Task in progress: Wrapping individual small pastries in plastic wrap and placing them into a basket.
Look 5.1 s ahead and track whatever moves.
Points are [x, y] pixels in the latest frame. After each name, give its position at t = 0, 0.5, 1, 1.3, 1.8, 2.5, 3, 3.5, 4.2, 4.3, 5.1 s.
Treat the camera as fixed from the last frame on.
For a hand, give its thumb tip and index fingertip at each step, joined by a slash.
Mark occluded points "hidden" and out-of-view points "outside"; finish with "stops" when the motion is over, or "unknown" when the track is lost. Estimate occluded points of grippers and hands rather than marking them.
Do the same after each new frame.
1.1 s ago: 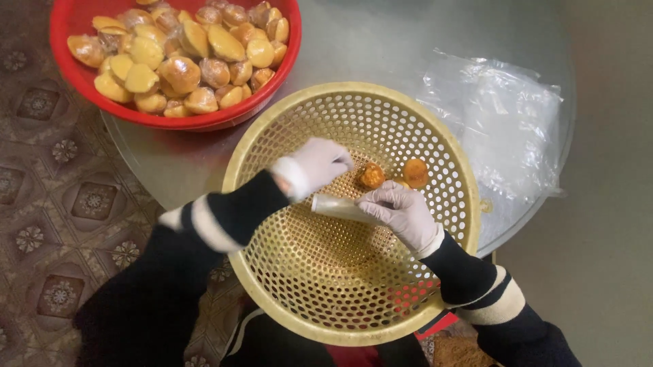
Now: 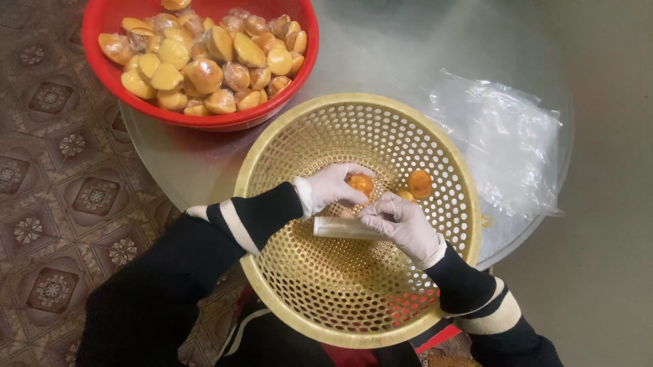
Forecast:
small golden round pastry: [360, 185] [364, 187] [347, 186] [350, 181] [364, 187] [363, 194] [363, 196] [356, 211] [362, 205] [365, 206] [371, 217]
roll of clear plastic wrap: [350, 228] [354, 227] [367, 223] [365, 222] [357, 227] [356, 226] [365, 229] [353, 227] [361, 223] [361, 226] [361, 236]
left hand: [372, 200]/[374, 171] [373, 177]/[375, 171] [355, 179]/[360, 172] [357, 175]/[361, 164] [364, 170]/[377, 168] [365, 178]/[378, 179] [372, 185]/[384, 187] [370, 185]/[380, 192] [373, 185]/[384, 193] [371, 182]/[384, 189] [387, 200]/[390, 204]
right hand: [355, 221]/[357, 215] [365, 213]/[365, 208] [374, 209]/[374, 205] [370, 211]/[369, 207] [361, 211]/[362, 208] [361, 209]/[362, 208] [355, 214]/[358, 208] [360, 206]/[362, 201] [366, 196]/[366, 194] [362, 193]/[363, 191] [395, 169]/[383, 164]

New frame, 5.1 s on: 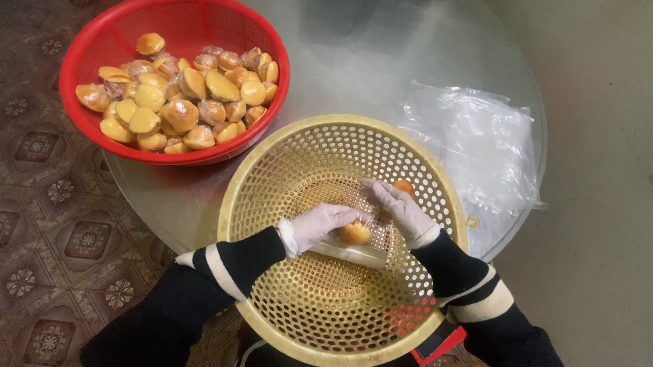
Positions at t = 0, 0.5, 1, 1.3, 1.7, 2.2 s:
left hand: [368, 215]/[373, 218] [359, 205]/[365, 208] [355, 201]/[363, 206] [362, 201]/[371, 196] [363, 204]/[372, 196] [349, 202]/[356, 197]
right hand: [373, 183]/[362, 179] [362, 217]/[363, 198] [369, 205]/[369, 197] [361, 210]/[365, 201] [360, 214]/[365, 206] [357, 223]/[353, 204]

